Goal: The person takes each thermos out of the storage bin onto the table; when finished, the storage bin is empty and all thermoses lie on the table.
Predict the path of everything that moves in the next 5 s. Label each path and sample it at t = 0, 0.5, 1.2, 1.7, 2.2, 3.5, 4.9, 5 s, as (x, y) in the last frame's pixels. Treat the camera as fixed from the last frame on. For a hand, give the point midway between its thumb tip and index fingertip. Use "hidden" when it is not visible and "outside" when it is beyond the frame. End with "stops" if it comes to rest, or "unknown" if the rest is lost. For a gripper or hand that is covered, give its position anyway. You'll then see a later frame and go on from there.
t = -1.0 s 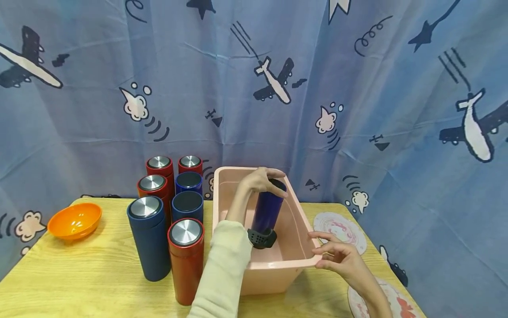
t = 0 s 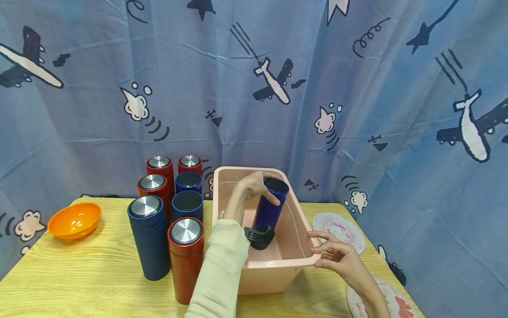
glossy blue thermos with black top: (268, 213) (269, 213) (265, 214) (265, 214) (265, 214) (260, 224) (254, 211) (253, 208)
left hand: (289, 192) (289, 191) (276, 188) (271, 198) (270, 192) (276, 198) (268, 178) (264, 174)

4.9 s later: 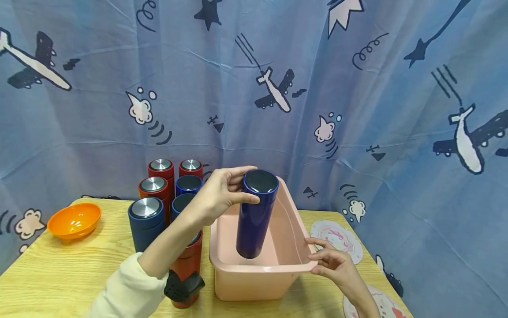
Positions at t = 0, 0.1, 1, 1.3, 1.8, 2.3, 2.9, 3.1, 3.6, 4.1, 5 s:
glossy blue thermos with black top: (255, 215) (253, 212) (238, 204) (231, 221) (214, 266) (192, 292) (165, 300) (154, 298) (134, 294) (115, 284) (125, 274)
left hand: (268, 183) (265, 179) (246, 157) (238, 169) (220, 216) (194, 253) (167, 272) (155, 270) (130, 268) (112, 256) (124, 245)

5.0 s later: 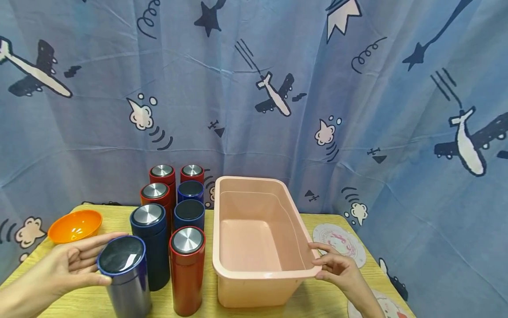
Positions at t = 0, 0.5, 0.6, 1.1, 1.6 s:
glossy blue thermos with black top: (127, 282) (138, 279) stops
left hand: (126, 252) (137, 251) (138, 250) (135, 247) (141, 248)

